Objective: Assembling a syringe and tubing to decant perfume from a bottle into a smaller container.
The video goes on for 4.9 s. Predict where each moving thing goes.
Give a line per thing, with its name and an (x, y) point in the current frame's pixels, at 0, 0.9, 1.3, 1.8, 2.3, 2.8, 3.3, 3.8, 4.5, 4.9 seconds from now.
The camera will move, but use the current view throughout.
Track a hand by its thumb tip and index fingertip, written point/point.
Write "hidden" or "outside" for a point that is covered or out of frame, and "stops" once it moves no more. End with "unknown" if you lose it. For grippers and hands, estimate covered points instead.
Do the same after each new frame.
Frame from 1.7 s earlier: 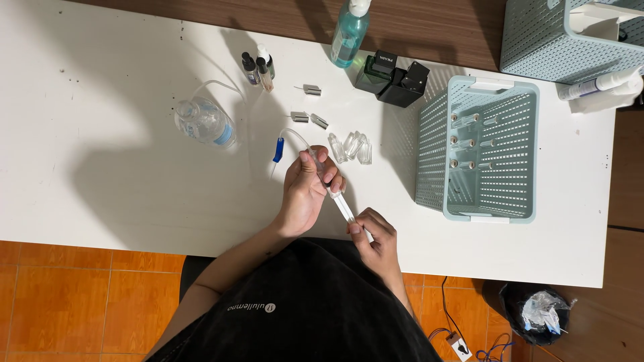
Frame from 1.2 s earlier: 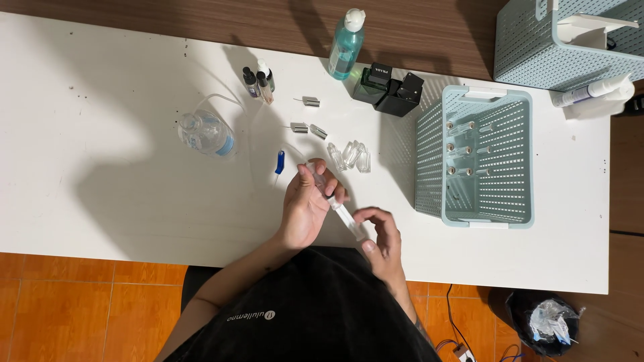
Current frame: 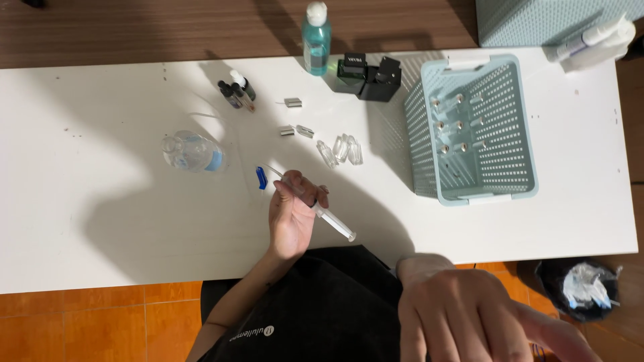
right hand: (591, 359)/(496, 344) (596, 327)/(503, 308) (604, 316)/(512, 306) (607, 311)/(515, 302) (603, 310)/(511, 302) (604, 312)/(510, 304) (604, 303)/(517, 296) (582, 280)/(500, 276) (618, 306)/(521, 294) (615, 310)/(523, 296)

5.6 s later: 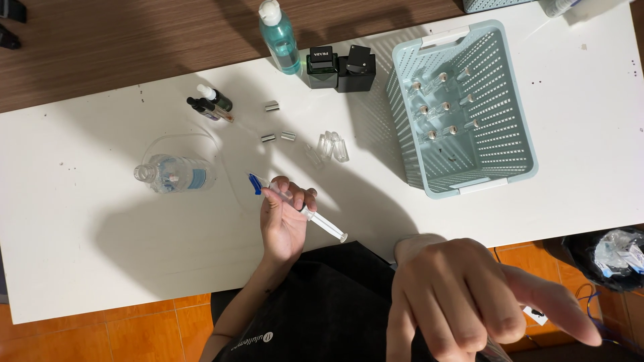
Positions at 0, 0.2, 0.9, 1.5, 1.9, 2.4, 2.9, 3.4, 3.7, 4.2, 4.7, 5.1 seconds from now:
right hand: (604, 338)/(501, 316) (605, 344)/(501, 318) (606, 327)/(499, 304) (612, 329)/(508, 304) (632, 332)/(516, 301) (629, 331)/(514, 301) (615, 336)/(507, 309) (606, 332)/(501, 308) (603, 334)/(500, 311) (601, 332)/(496, 308) (607, 332)/(503, 306) (605, 273)/(515, 263)

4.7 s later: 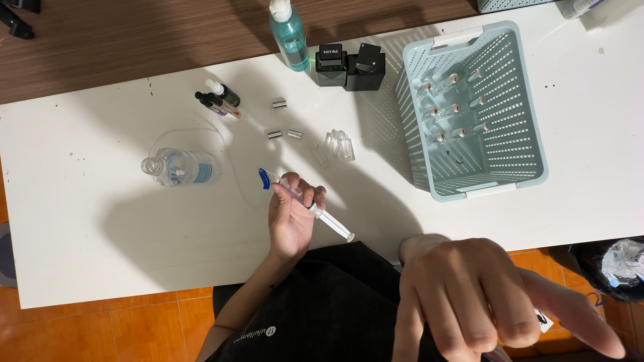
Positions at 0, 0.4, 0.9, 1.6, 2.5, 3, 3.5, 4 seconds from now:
clear plastic syringe: (315, 209) (313, 208) (301, 203) (301, 206) (327, 193) (345, 190) (352, 195) (354, 197)
clear tubing with blue clamp: (265, 178) (265, 178) (265, 178) (265, 178) (272, 193) (297, 199) (304, 215) hidden
left hand: (276, 187)/(298, 191) (272, 186)/(294, 185) (254, 182)/(279, 176) (248, 190)/(277, 171) (292, 187)/(301, 170) (298, 193)/(299, 179) (311, 199)/(313, 195) (313, 202)/(314, 200)
right hand: (621, 352)/(511, 318) (622, 291)/(525, 275) (426, 270)/(402, 290) (321, 218)/(322, 207) (373, 185)/(338, 195) (382, 171)/(348, 192) (380, 171)/(353, 197) (378, 169)/(359, 200)

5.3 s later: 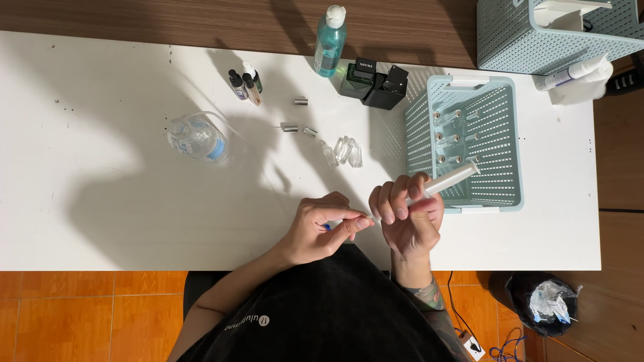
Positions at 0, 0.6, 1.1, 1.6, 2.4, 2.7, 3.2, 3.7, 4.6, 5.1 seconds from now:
clear plastic syringe: (423, 191) (474, 194) (344, 192) (358, 188) (359, 190) (364, 192) (363, 196) (351, 188) (405, 188) (398, 190)
clear tubing with blue clamp: (327, 227) (324, 219) (325, 191) (336, 185) (337, 185) (335, 187) (338, 188) (339, 189) (255, 187) (253, 195)
left hand: (367, 220)/(370, 224) (355, 216)/(364, 219) (310, 159)/(319, 147) (332, 176)/(339, 171) (333, 175)/(339, 171) (329, 175)/(333, 170) (340, 191)/(338, 188) (333, 192)/(337, 186) (267, 183)/(262, 178) (334, 177)/(329, 146)
right hand: (434, 198)/(414, 196) (479, 204)/(470, 187) (323, 200)/(318, 192) (330, 197)/(334, 179) (334, 197)/(330, 184) (339, 200)/(331, 186) (340, 197)/(337, 195) (339, 201)/(337, 187) (398, 194)/(403, 182) (400, 240)/(399, 188)

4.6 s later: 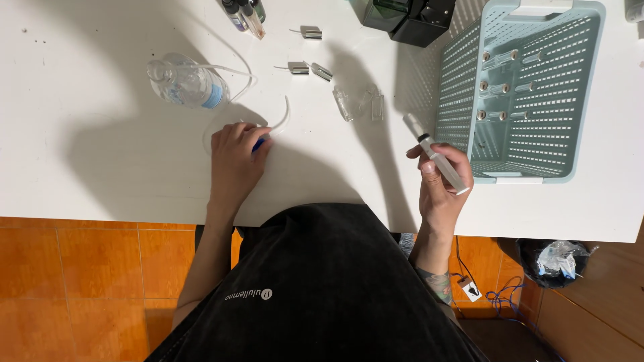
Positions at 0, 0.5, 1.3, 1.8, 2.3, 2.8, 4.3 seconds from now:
clear plastic syringe: (435, 154) (426, 157) (426, 166) (442, 168) (428, 170) (422, 164) (430, 164)
small clear glass vial: (343, 104) (343, 104) (335, 123) (354, 136) (358, 145) (355, 150) (360, 152)
left hand: (272, 139)/(267, 133) (350, 134)/(345, 96) (342, 132)/(336, 97) (357, 145)/(366, 122) (361, 152)/(369, 131) (360, 157)/(367, 137) (364, 158)/(373, 137)
right hand: (425, 162)/(433, 146) (421, 215)/(427, 153) (448, 231)/(423, 159) (524, 215)/(451, 167) (506, 208)/(432, 162) (503, 194)/(427, 159) (514, 184)/(438, 155)

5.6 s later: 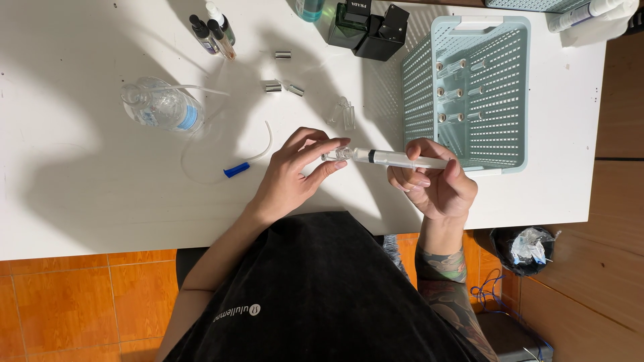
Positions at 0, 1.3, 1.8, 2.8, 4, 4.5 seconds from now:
clear plastic syringe: (394, 159) (392, 160) (391, 161) (323, 117) hidden (153, 104)
small clear glass vial: (336, 154) (334, 156) (334, 157) (303, 148) hidden hidden
left hand: (342, 162)/(348, 141) (340, 163)/(345, 142) (340, 163)/(346, 142) (311, 154)/(309, 135) (297, 152)/(294, 128) (293, 150)/(287, 134)
right hand: (454, 163)/(411, 153) (448, 165)/(411, 155) (447, 168)/(411, 157) (385, 123)/(341, 113) (96, 92)/(90, 93) (194, 148)/(169, 128)

